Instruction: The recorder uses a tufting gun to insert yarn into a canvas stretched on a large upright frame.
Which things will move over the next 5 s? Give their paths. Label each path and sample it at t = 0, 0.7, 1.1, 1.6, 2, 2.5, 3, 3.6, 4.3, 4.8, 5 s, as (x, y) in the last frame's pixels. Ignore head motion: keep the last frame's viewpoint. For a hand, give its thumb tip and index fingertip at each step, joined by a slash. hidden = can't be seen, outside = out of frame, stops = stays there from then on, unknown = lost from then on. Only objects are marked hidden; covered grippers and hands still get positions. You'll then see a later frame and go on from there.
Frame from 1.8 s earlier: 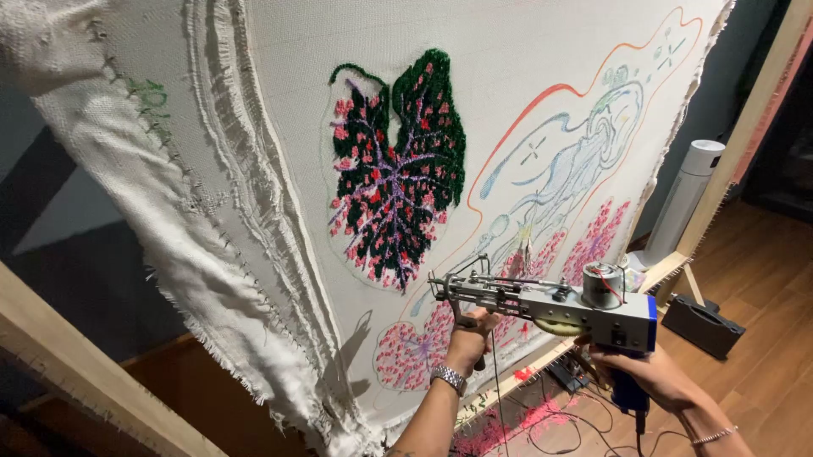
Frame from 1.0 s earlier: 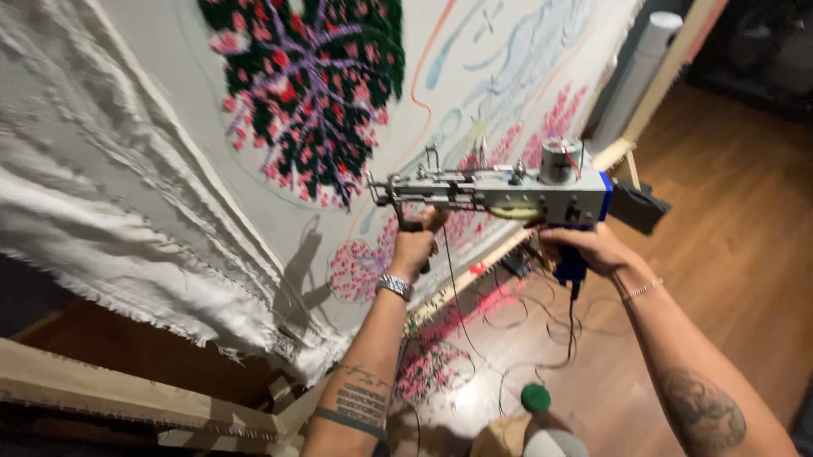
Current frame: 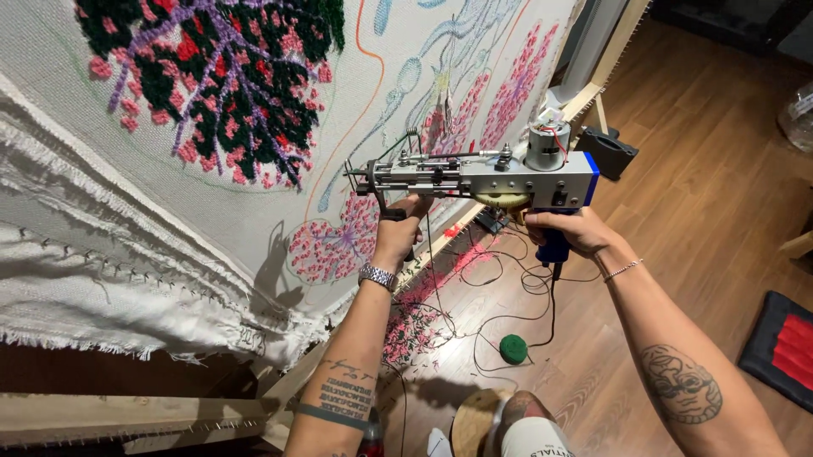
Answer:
silver and blue tufting gun: (511, 183) (521, 153) (492, 132) (481, 125) (459, 113) (439, 91) (420, 62) outside outside outside outside
left hand: (417, 218)/(416, 198) (444, 183)/(438, 180) (419, 170)/(420, 173) (407, 165)/(409, 170) (382, 161)/(383, 168) (352, 159)/(349, 161) (304, 119)/(321, 125) (286, 59)/(303, 61) (169, 32)/outside (161, 25)/outside (157, 21)/outside
right hand: (530, 220)/(532, 222) (553, 184)/(549, 180) (534, 170)/(513, 159) (521, 158)/(507, 157) (505, 147)/(485, 148) (495, 134)/(473, 137) (478, 115)/(455, 117) (472, 93)/(449, 80) (509, 90)/(492, 78) (469, 100)/(448, 79) (457, 101)/(434, 77)

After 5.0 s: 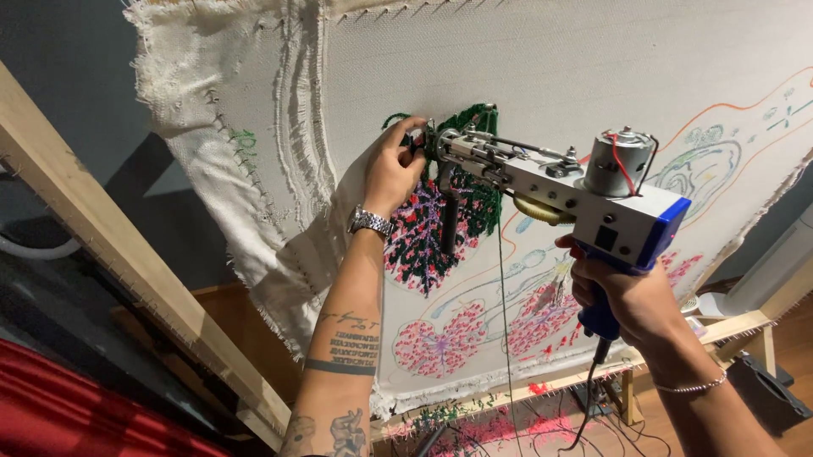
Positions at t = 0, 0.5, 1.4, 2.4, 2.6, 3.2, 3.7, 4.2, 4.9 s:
silver and blue tufting gun: (567, 197) (551, 198) (550, 202) (513, 199) (512, 196) (516, 198) (549, 186) (584, 186) (562, 198)
left hand: (421, 155)/(421, 119) (424, 157)/(424, 120) (427, 154)/(425, 117) (439, 184)/(436, 192) (438, 183)/(436, 190) (439, 178)/(437, 189) (473, 175)/(475, 190) (498, 197)/(504, 198) (498, 214)/(499, 218)
right hand: (574, 268)/(565, 246) (561, 268)/(553, 246) (558, 268)/(550, 253) (509, 261)/(505, 247) (510, 259)/(504, 246) (516, 266)/(510, 252) (554, 257)/(548, 236) (590, 265)/(578, 237) (571, 270)/(560, 250)

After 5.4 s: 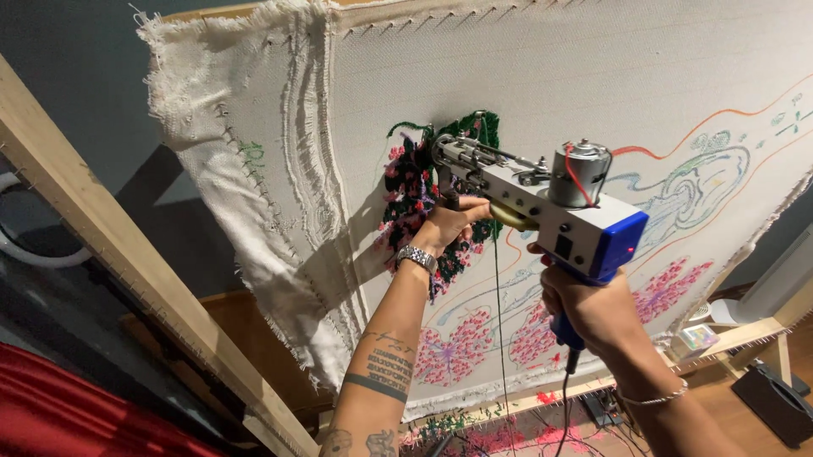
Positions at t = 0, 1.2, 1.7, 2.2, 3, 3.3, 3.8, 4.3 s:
silver and blue tufting gun: (533, 202) (567, 195) (587, 198) (559, 206) (517, 206) (521, 206) (538, 198) (574, 202)
left hand: (490, 207)/(493, 208) (494, 208)/(504, 199) (506, 214)/(511, 213) (499, 227)/(500, 228) (475, 202)/(475, 205) (477, 199)/(474, 200) (479, 192)/(476, 188) (499, 211)/(506, 202)
right hand: (541, 272)/(536, 254) (572, 269)/(564, 251) (600, 282)/(585, 253) (572, 282)/(559, 257) (523, 271)/(519, 264) (527, 271)/(522, 261) (537, 268)/(531, 256) (581, 282)/(567, 251)

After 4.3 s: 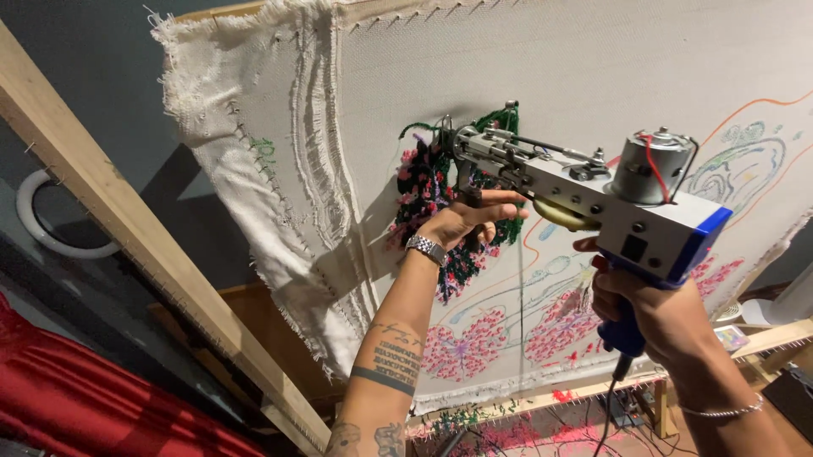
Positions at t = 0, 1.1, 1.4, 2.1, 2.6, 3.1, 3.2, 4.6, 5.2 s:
silver and blue tufting gun: (589, 199) (563, 205) (551, 206) (615, 224) (627, 236) (616, 230) (616, 231) (561, 207) (526, 200)
left hand: (511, 209)/(519, 199) (509, 225)/(511, 224) (505, 216)/(508, 216) (500, 243)/(505, 215) (441, 161)/(431, 139) (435, 150)/(432, 145) (433, 156)/(431, 152) (473, 198)/(482, 213) (457, 185)/(455, 208)
right hand: (595, 282)/(581, 250) (577, 284)/(563, 258) (564, 279)/(553, 261) (635, 310)/(621, 286) (646, 324)/(624, 285) (631, 317)/(619, 286) (633, 316)/(620, 287) (574, 284)/(565, 259) (533, 267)/(529, 256)

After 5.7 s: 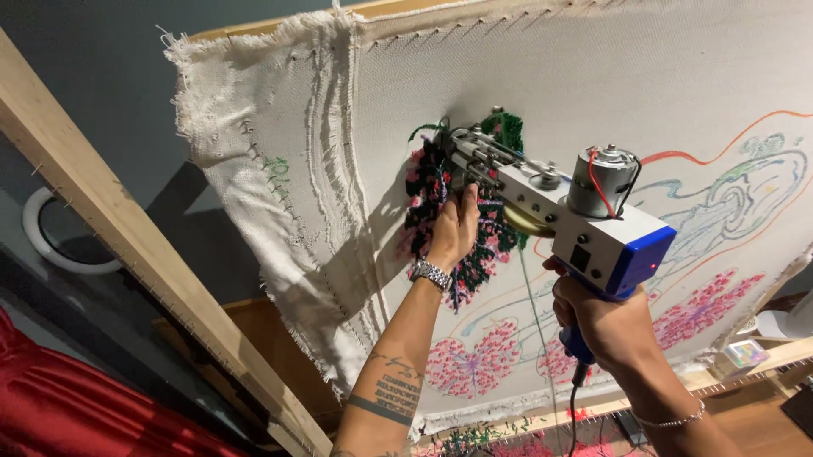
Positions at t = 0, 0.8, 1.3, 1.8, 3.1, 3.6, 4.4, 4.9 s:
silver and blue tufting gun: (556, 211) (617, 224) (647, 228) (660, 264) (575, 273) (518, 260) (513, 274) (574, 268)
left hand: (472, 188)/(471, 211) (524, 219)/(530, 212) (542, 232)/(548, 219) (549, 267)/(562, 263) (482, 245)/(492, 245) (464, 257)/(468, 260) (454, 267)/(449, 276) (484, 277)/(493, 270)
right hand: (555, 283)/(550, 268) (632, 312)/(614, 275) (663, 321)/(639, 278) (707, 343)/(668, 313) outside unknown

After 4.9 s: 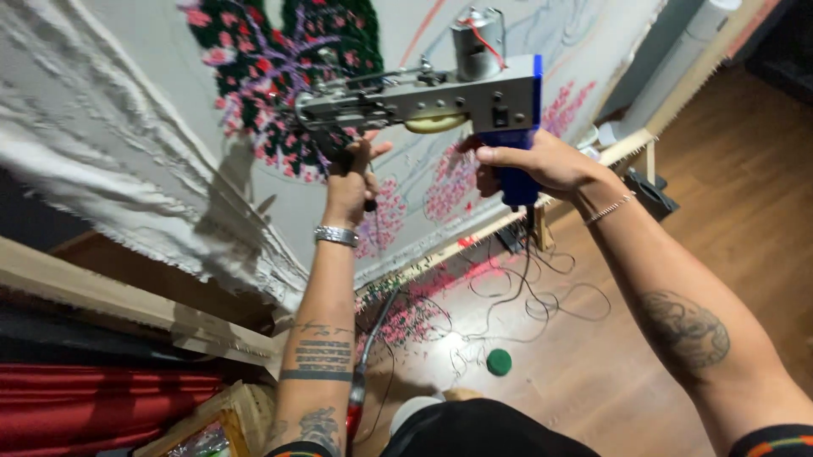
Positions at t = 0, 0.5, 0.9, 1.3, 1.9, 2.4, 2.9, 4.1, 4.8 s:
silver and blue tufting gun: (451, 102) (468, 83) (474, 57) (476, 40) outside (490, 23) (472, 33) (429, 36) (385, 72)
left hand: (361, 140)/(373, 133) (373, 124)/(390, 125) (383, 111)/(398, 112) (378, 86)/(389, 81) (280, 16)/(265, 8) outside outside (250, 10)/outside (308, 83)/(320, 106)
right hand: (483, 156)/(463, 148) (495, 139)/(485, 137) (503, 119)/(486, 116) (506, 111)/(487, 105) (537, 98)/(526, 88) (509, 113)/(503, 102) (489, 126)/(479, 110) (446, 121)/(442, 109) (392, 146)/(390, 133)

